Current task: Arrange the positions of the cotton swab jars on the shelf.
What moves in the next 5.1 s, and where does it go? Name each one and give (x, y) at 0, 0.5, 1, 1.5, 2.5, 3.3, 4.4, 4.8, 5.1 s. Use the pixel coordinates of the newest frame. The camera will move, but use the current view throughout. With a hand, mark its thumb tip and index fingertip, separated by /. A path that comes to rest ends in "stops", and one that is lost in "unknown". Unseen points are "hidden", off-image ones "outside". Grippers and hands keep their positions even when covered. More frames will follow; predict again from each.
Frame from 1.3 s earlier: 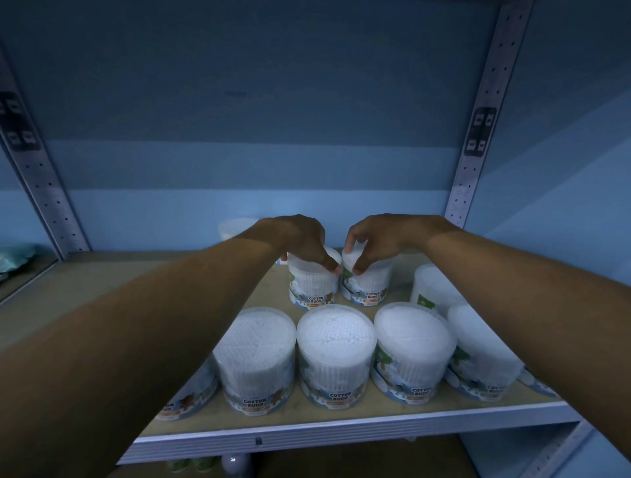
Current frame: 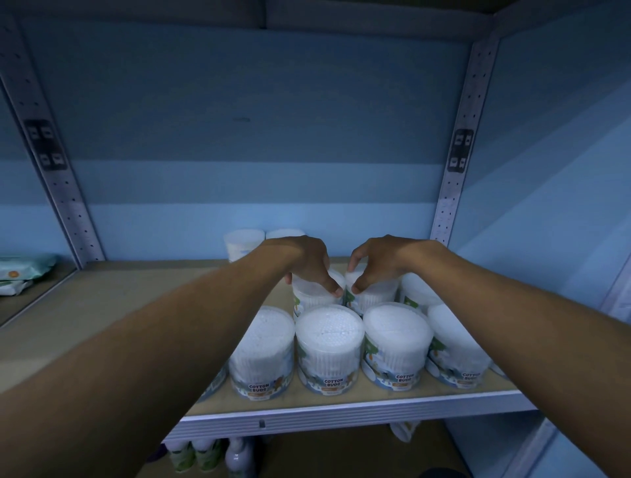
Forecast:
clear cotton swab jar: (244, 244) (244, 244) (244, 244) (244, 244) (234, 247) (229, 254) (186, 285) (182, 287) (179, 287)
clear cotton swab jar: (285, 236) (285, 236) (285, 236) (285, 236) (270, 246) (264, 253) (238, 284) (231, 284) (224, 284)
left hand: (343, 293)/(324, 271) (349, 298)/(328, 275) (346, 292)/(327, 270) (302, 266)/(292, 245) (260, 247)/(256, 220) (255, 252)/(255, 231) (229, 275)/(228, 245) (223, 278)/(220, 259) (226, 278)/(209, 265)
right hand: (349, 292)/(348, 272) (356, 297)/(354, 273) (352, 283)/(355, 265) (323, 269)/(325, 254) (268, 244)/(271, 222) (267, 251)/(265, 232) (242, 270)/(258, 250) (247, 278)/(251, 266) (256, 280)/(244, 270)

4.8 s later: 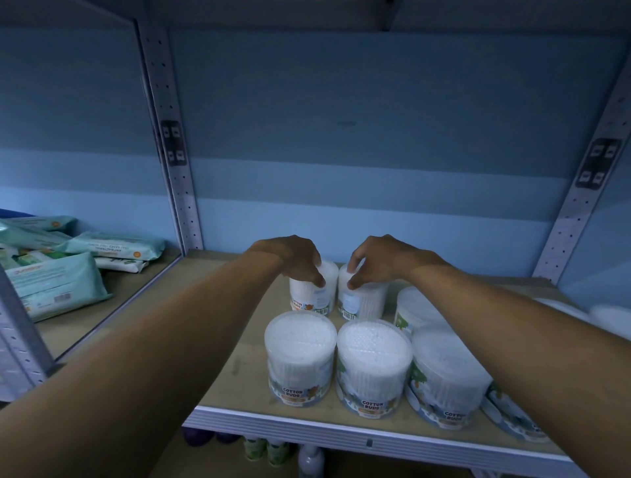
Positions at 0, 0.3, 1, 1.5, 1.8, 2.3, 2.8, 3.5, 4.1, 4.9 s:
clear cotton swab jar: (313, 291) (309, 290) (309, 290) (308, 289) (310, 288) (315, 285) (314, 286) (315, 299) (313, 313) (311, 318)
clear cotton swab jar: (362, 295) (359, 294) (357, 294) (358, 292) (360, 291) (363, 289) (363, 291) (370, 304) (374, 320) (373, 324)
left hand: (324, 282)/(317, 261) (327, 282)/(308, 266) (322, 281)/(306, 265) (325, 282)/(313, 254) (324, 285)/(323, 260) (329, 282)/(323, 254) (329, 283)/(323, 259) (326, 286)/(326, 271) (325, 295)/(326, 277) (323, 299)/(325, 278)
right hand: (348, 285)/(349, 272) (358, 288)/(345, 276) (348, 287)/(354, 270) (346, 280)/(344, 256) (348, 287)/(343, 268) (348, 281)/(344, 256) (342, 281)/(340, 263) (343, 291)/(343, 275) (345, 303)/(343, 286) (343, 305)/(345, 288)

